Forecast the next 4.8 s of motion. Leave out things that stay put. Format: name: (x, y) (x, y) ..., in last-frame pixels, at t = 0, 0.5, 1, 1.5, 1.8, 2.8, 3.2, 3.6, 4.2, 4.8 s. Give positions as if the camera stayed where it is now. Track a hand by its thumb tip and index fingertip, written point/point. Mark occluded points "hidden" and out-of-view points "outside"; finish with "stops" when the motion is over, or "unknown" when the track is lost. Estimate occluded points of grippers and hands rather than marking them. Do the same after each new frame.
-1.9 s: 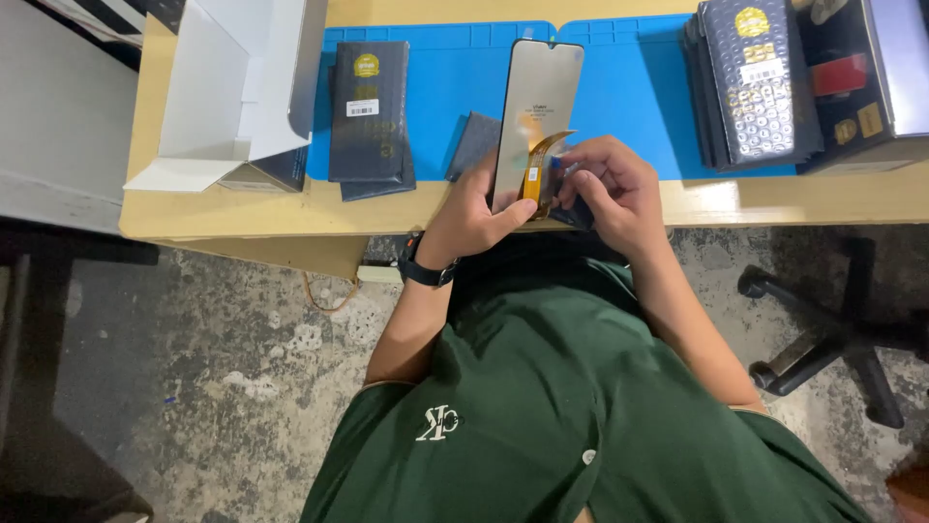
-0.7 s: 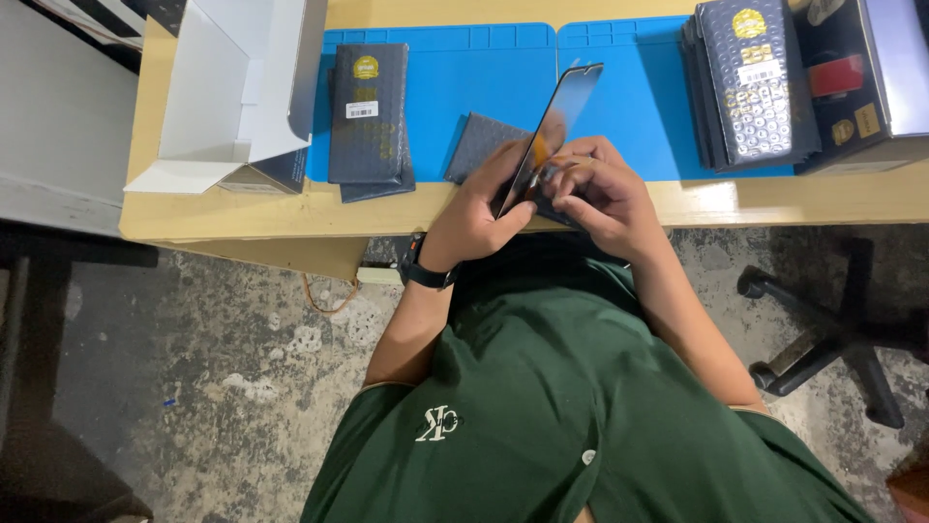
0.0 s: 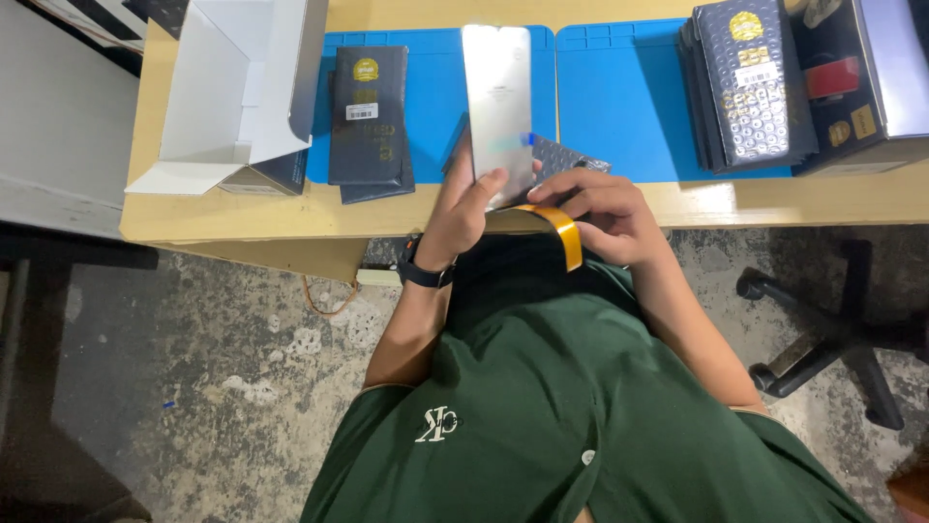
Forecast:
phone display panel with orange flex cable: (501, 116) (473, 110) (484, 111) (489, 112) (485, 111) (485, 111) (485, 111) (490, 105) (468, 97) (440, 98)
left hand: (505, 162)/(508, 115) (506, 191)/(463, 99) (514, 193)/(457, 92) (489, 165)/(461, 94) (491, 166)/(459, 95) (493, 168)/(459, 95) (497, 168)/(461, 94) (509, 171)/(466, 90) (493, 159)/(438, 89) (475, 150)/(405, 91)
right hand: (571, 227)/(555, 226) (554, 215)/(537, 186) (552, 229)/(529, 206) (562, 214)/(539, 187) (560, 209)/(539, 180) (562, 206)/(539, 186) (560, 210)/(539, 186) (555, 215)/(532, 192) (551, 222)/(529, 204) (569, 221)/(554, 228)

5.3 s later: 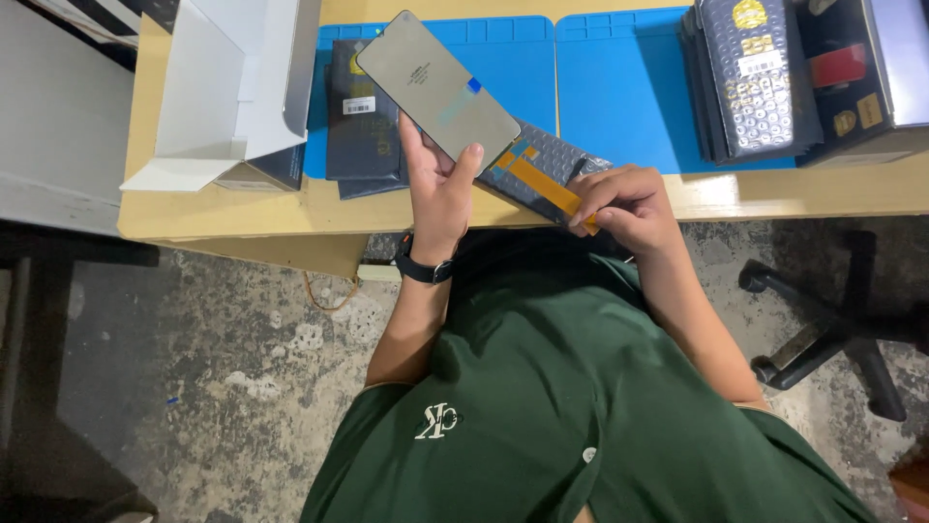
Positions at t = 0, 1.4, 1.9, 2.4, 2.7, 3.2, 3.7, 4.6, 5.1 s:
phone display panel with orange flex cable: (438, 94) (522, 122) (527, 122) (520, 123) (522, 123) (533, 131) (543, 149) (530, 133) (510, 125)
left hand: (476, 144)/(403, 88) (540, 213)/(495, 111) (542, 205)/(504, 109) (537, 199)/(494, 105) (541, 214)/(496, 107) (549, 216)/(507, 112) (539, 234)/(515, 131) (539, 199)/(520, 114) (520, 180)/(506, 120)
right hand: (595, 219)/(574, 221) (563, 214)/(557, 189) (578, 200)/(562, 184) (578, 177)/(571, 151) (580, 175)/(572, 147) (575, 175)/(567, 158) (563, 188)/(567, 185) (539, 201)/(543, 195) (554, 165)/(563, 141)

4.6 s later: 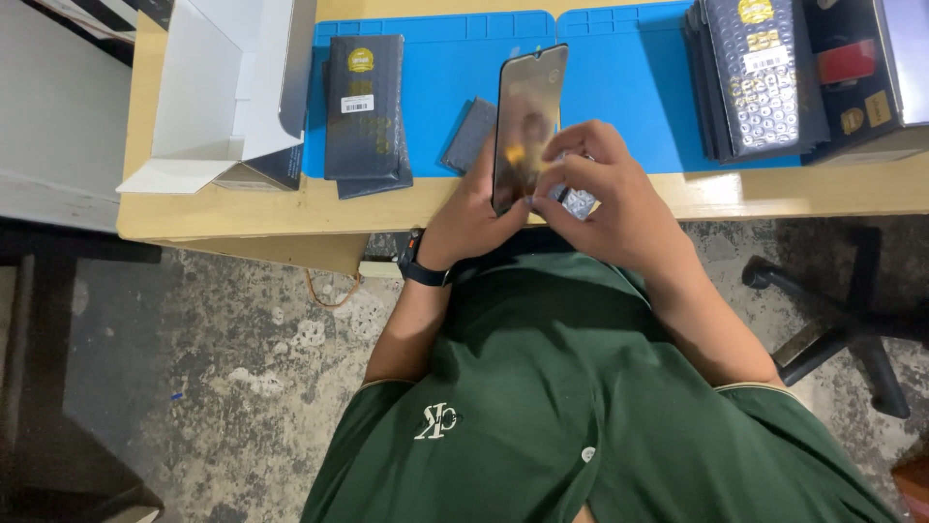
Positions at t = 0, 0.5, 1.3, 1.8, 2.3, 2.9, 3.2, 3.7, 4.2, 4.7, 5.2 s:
phone display panel with orange flex cable: (527, 128) (507, 120) (520, 132) (501, 124) (489, 105) (468, 114) (467, 110) (464, 110) (466, 112) stops
left hand: (537, 196)/(517, 109) (518, 176)/(502, 115) (515, 188)/(503, 114) (509, 178)/(482, 96) (514, 171)/(476, 99) (513, 168)/(441, 94) (507, 167)/(445, 92) stops
right hand: (536, 198)/(540, 192) (551, 161)/(560, 137) (543, 154)/(533, 94) (537, 180)/(544, 95) (518, 213)/(537, 98) (505, 214)/(528, 102) (520, 193)/(530, 113) (543, 175)/(531, 131) (555, 171)/(531, 134) stops

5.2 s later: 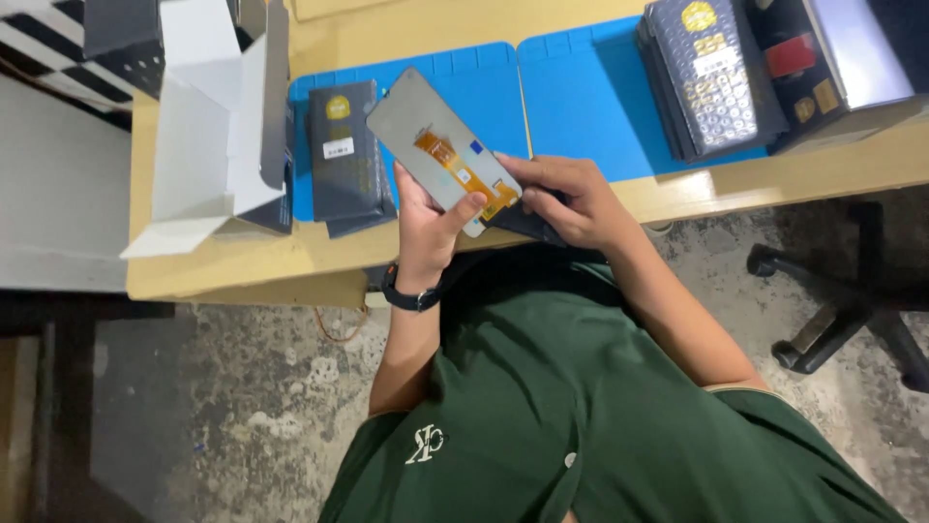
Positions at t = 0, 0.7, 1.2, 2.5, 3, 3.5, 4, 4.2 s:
phone display panel with orange flex cable: (443, 150) (438, 151) (438, 153) (447, 150) (456, 148) (457, 134) (469, 143) (496, 157)
left hand: (482, 196)/(419, 129) (480, 201)/(418, 133) (481, 205)/(420, 142) (492, 205)/(432, 136) (495, 202)/(445, 136) (487, 188)/(426, 114) (490, 201)/(444, 123) (490, 218)/(455, 129)
right hand: (526, 188)/(498, 160) (522, 191)/(494, 161) (524, 191)/(495, 163) (522, 206)/(497, 152) (515, 227)/(493, 127) (524, 215)/(509, 152) (533, 214)/(508, 220) (529, 208)/(504, 210)

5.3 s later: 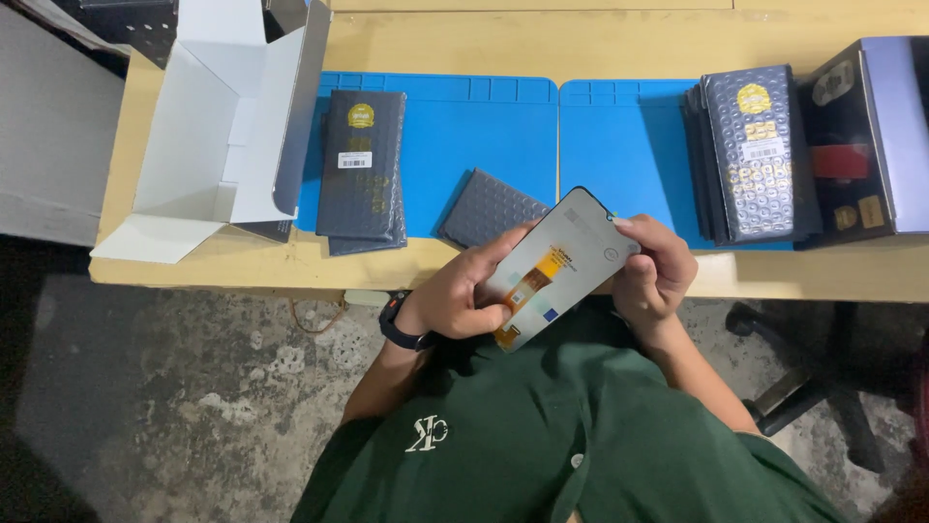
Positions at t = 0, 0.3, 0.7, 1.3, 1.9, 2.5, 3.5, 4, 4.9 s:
phone display panel with orange flex cable: (555, 266) (555, 269) (558, 242) (561, 208) (582, 193) (589, 209) (518, 274) (516, 273) (589, 186)
left hand: (514, 314)/(541, 229) (510, 316)/(546, 233) (519, 297)/(532, 220) (541, 298)/(521, 195) (543, 293)/(530, 209) (537, 304)/(539, 290) (485, 282)/(490, 277) (451, 256)/(458, 230) (517, 265)/(548, 263)
right hand: (642, 262)/(621, 228) (642, 264)/(614, 210) (632, 250)/(645, 194) (562, 248)/(635, 154) (585, 241)/(650, 157) (584, 247)/(637, 152) (562, 277)/(541, 223) (562, 274)/(537, 219) (600, 225)/(637, 153)

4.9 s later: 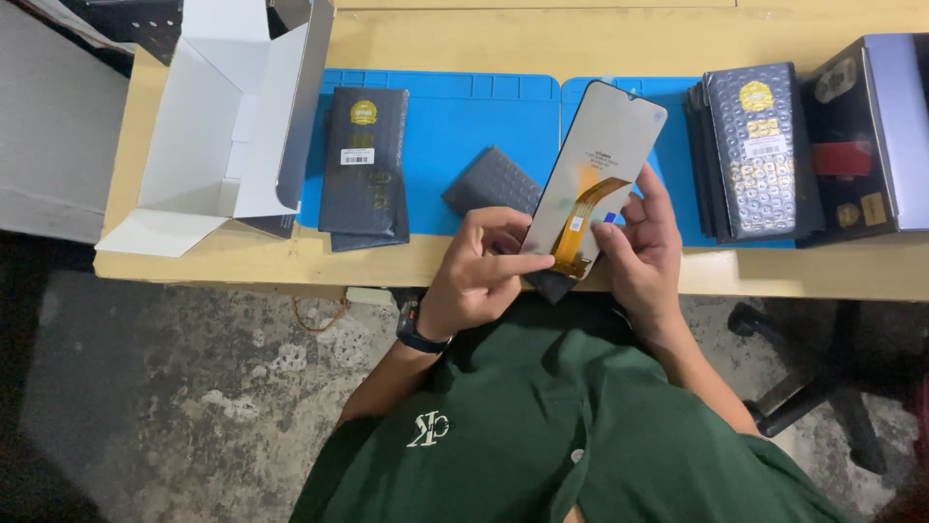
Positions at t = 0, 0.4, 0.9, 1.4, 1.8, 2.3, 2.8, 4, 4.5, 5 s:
phone display panel with orange flex cable: (594, 183) (602, 190) (525, 142) (602, 222) (711, 211) (694, 202) (657, 216) (619, 310) (631, 313) (731, 188)
dark bubble-wrap pouch: (520, 215) (520, 215) (520, 215) (520, 215) (520, 215) (517, 216) (500, 185) (507, 203) (527, 219) (502, 166)
left hand: (521, 262)/(553, 259) (536, 255)/(558, 258) (484, 228)/(472, 207) (519, 270)/(514, 240) (539, 298)/(540, 212) (499, 267)/(557, 181) (544, 233)/(532, 157) (541, 245)/(543, 182) (546, 277)/(557, 205) (540, 205)/(521, 122)
right hand: (604, 222)/(642, 151) (613, 244)/(651, 164) (594, 251)/(587, 220) (599, 262)/(596, 232) (682, 229)/(694, 197) (676, 228)/(676, 203) (658, 243)/(657, 209) (587, 309)/(579, 299) (638, 307)/(614, 289) (703, 206)/(766, 160)

